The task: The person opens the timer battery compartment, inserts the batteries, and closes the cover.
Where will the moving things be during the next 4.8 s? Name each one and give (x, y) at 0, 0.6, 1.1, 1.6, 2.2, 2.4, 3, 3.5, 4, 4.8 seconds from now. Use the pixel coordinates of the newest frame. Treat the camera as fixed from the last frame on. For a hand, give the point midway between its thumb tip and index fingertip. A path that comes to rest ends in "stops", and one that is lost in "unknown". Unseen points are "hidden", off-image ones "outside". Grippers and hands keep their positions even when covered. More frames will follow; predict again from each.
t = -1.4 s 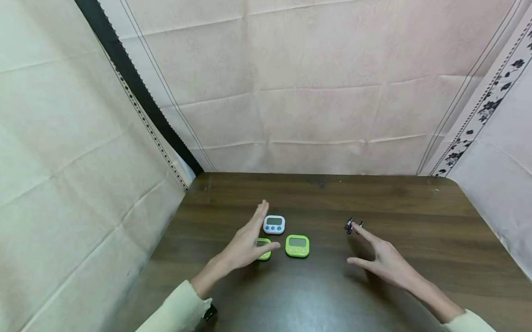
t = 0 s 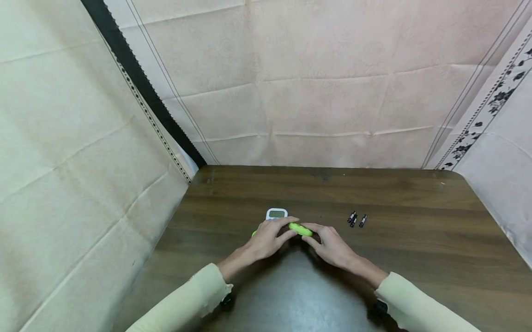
green digital timer: (300, 230) (304, 218) (308, 216) (309, 220) (310, 222) (312, 223) (302, 220) stops
green battery cover: hidden hidden (317, 217) (317, 220) (319, 222) (323, 223) (331, 218) (339, 242) stops
left hand: (297, 226) (298, 212) (300, 215) (301, 217) (303, 220) (304, 220) (295, 219) stops
right hand: (299, 231) (308, 220) (312, 219) (314, 217) (316, 219) (318, 218) (327, 216) (334, 237) (337, 235) (360, 218)

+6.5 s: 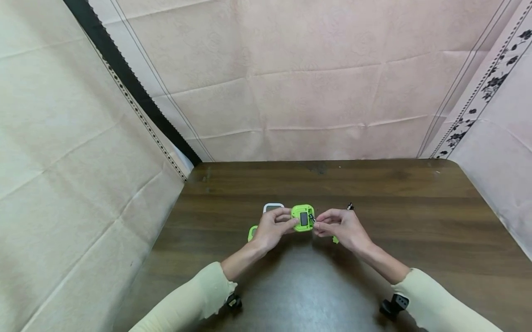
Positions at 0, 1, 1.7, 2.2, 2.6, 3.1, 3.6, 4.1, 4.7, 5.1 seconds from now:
green battery cover: (336, 240) (336, 240) (336, 240) (336, 240) (336, 234) (337, 235) (331, 223) (316, 223) stops
right hand: (314, 224) (313, 211) (309, 214) (326, 217) (332, 232) (332, 234) (330, 220) (316, 219) stops

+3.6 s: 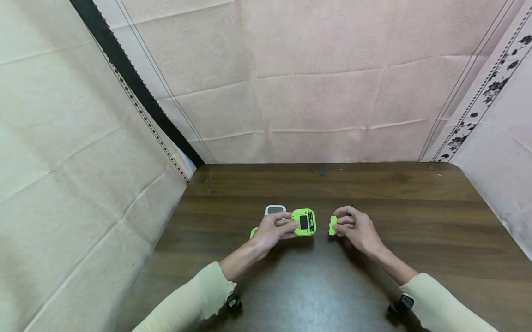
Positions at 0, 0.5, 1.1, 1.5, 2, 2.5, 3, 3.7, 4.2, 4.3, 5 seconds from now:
green digital timer: (303, 222) (303, 222) (305, 223) (305, 223) (305, 220) (308, 223) (311, 222) (313, 228) (314, 223) (316, 224) (304, 224)
green battery cover: (332, 225) (318, 224) (315, 223) (315, 222) (314, 222) (316, 225) (317, 223) (320, 226) hidden hidden hidden
left hand: (296, 221) (298, 221) (299, 221) (300, 221) (299, 221) (301, 223) (302, 221) (304, 223) (306, 216) (302, 216) (276, 207)
right hand: (331, 222) (317, 220) (316, 222) (315, 221) (314, 221) (315, 223) (316, 221) (320, 226) (307, 230) (306, 225) (298, 220)

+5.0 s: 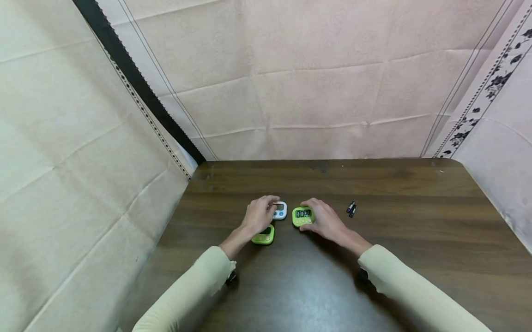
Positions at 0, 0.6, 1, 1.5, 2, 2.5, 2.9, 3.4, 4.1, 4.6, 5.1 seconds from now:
white digital timer: (278, 210) (277, 209) (280, 204) (294, 193) (303, 206) (309, 215) (307, 212) (298, 213) (302, 215) stops
white battery cover: hidden hidden hidden hidden (312, 206) (319, 214) (321, 211) (330, 222) (339, 235) stops
left hand: (277, 203) (277, 208) (279, 200) (287, 192) (299, 201) (304, 210) (303, 207) (294, 210) (298, 211) stops
right hand: (298, 217) (283, 211) (280, 204) (296, 196) (310, 207) (313, 214) (315, 209) (324, 218) (334, 231) (351, 209) (350, 210)

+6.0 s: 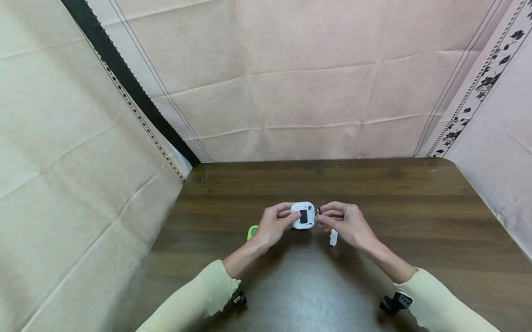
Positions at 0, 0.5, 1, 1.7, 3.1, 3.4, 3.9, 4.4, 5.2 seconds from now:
white battery cover: (333, 238) (333, 238) (333, 238) (333, 238) (333, 237) (334, 235) (335, 228) (323, 220) (317, 221)
right hand: (317, 215) (311, 220) (311, 216) (307, 216) (330, 235) (331, 235) (333, 224) (321, 216) (318, 221)

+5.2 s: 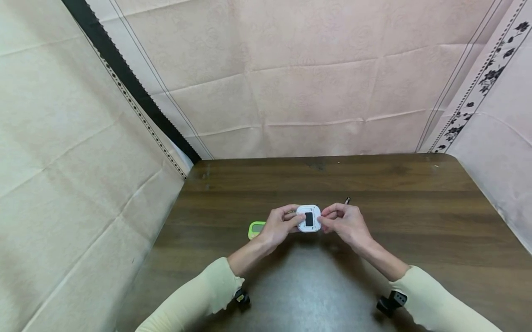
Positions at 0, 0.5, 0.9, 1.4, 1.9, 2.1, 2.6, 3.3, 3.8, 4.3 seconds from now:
white digital timer: (308, 219) (310, 218) (314, 213) (313, 213) (289, 203) (277, 204) (271, 207) (267, 209) (267, 209) hidden
green digital timer: (257, 230) (257, 230) (257, 230) (257, 230) (257, 230) (257, 230) (257, 230) (261, 233) (275, 212) (291, 200)
left hand: (304, 213) (305, 213) (309, 208) (300, 209) (281, 202) (268, 202) (262, 204) (255, 200) (264, 195) (288, 199)
right hand: (318, 218) (318, 216) (317, 216) (307, 213) (305, 211) (303, 216) (276, 231) (262, 236) (279, 214) (298, 204)

